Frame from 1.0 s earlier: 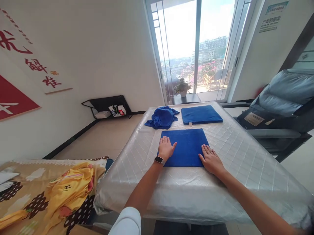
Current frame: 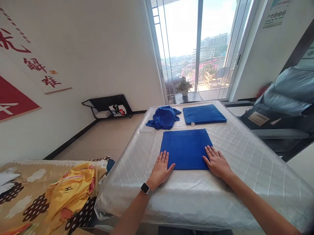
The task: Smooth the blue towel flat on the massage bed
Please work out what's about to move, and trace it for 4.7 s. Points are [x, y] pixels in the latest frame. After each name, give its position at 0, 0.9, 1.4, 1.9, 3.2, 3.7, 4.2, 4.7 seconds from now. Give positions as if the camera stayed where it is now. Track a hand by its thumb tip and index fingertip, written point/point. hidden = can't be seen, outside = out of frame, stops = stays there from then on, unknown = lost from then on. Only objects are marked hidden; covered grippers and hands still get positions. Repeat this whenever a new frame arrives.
left hand: [175, 164]/[169, 152] [204, 147]/[197, 140] [182, 145]/[176, 140] [179, 146]/[173, 139] [201, 140]/[197, 135] [175, 140]/[169, 135] [175, 139]/[169, 135] [191, 135]/[187, 132]
right hand: [204, 157]/[205, 147] [203, 151]/[203, 142] [202, 149]/[203, 142] [200, 143]/[201, 136] [203, 142]/[203, 136] [201, 141]/[203, 135] [198, 134]/[201, 129] [199, 134]/[201, 129]

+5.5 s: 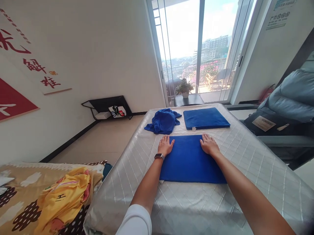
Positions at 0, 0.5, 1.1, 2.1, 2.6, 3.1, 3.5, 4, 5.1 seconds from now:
left hand: [174, 140]/[169, 136] [174, 140]/[169, 136] [174, 140]/[169, 136] [182, 139]/[180, 134] [197, 141]/[191, 137] [175, 144]/[168, 139] [178, 143]/[172, 138] [196, 147]/[192, 141] [208, 160]/[201, 150]

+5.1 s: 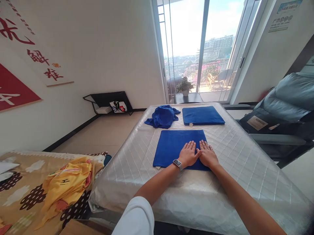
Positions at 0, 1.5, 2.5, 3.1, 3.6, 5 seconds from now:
left hand: [201, 151]/[196, 143] [189, 159]/[186, 149] [172, 158]/[167, 148] [193, 146]/[189, 139] [172, 143]/[167, 138] [201, 134]/[198, 131]
right hand: [199, 150]/[200, 142] [203, 164]/[204, 154] [199, 146]/[201, 140] [199, 147]/[201, 141] [199, 147]/[201, 140] [198, 136]/[199, 131]

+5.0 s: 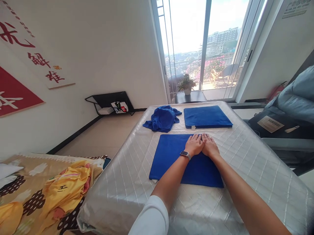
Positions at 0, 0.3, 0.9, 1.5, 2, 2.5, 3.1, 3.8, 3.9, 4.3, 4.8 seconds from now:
left hand: [204, 140]/[201, 135] [179, 138]/[174, 133] [171, 139]/[167, 134] [208, 144]/[204, 137] [186, 142]/[181, 136] [168, 150]/[162, 143] [190, 150]/[183, 141] [166, 153]/[161, 145] [165, 154]/[160, 146] [174, 152]/[167, 143] [200, 167]/[196, 154]
right hand: [201, 141]/[202, 135] [200, 140]/[203, 134] [200, 144]/[202, 137] [200, 150]/[201, 140] [200, 147]/[202, 140] [200, 146]/[203, 139] [203, 157]/[206, 148] [203, 157]/[205, 148] [203, 157]/[205, 148] [203, 167]/[206, 156] [204, 168]/[206, 157]

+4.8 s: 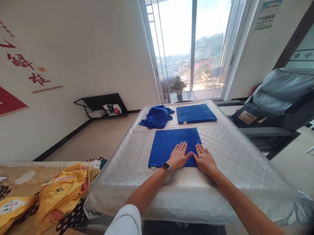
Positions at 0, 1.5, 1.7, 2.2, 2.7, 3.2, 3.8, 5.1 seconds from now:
left hand: [191, 153]/[187, 144] [187, 159]/[184, 149] [168, 160]/[164, 150] [163, 162]/[157, 152] [194, 152]/[190, 144] [175, 144]/[171, 139] [164, 143]/[159, 139] [180, 137]/[176, 132]
right hand: [194, 155]/[195, 146] [196, 163]/[196, 154] [197, 163]/[197, 154] [193, 148]/[194, 141] [194, 148]/[195, 140] [193, 147]/[195, 140] [193, 142]/[195, 137] [190, 137]/[193, 131]

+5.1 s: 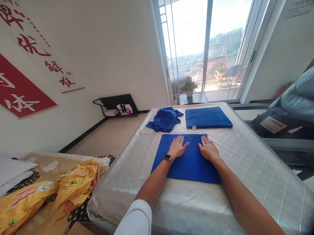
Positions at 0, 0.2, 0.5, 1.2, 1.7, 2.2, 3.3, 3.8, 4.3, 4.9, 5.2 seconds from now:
left hand: [188, 144]/[184, 138] [174, 141]/[169, 137] [171, 142]/[166, 137] [171, 142]/[166, 137] [204, 139]/[202, 135] [180, 138]/[176, 134] [172, 137]/[168, 133] [207, 145]/[206, 140] [172, 145]/[167, 139] [169, 145]/[164, 139] [185, 147]/[182, 142]
right hand: [199, 144]/[202, 137] [199, 144]/[203, 137] [199, 143]/[203, 137] [198, 139]/[202, 134] [200, 142]/[202, 135] [199, 139]/[202, 134] [200, 147]/[204, 141] [202, 150]/[203, 141] [200, 147]/[204, 141] [200, 155]/[204, 146] [200, 156]/[203, 147]

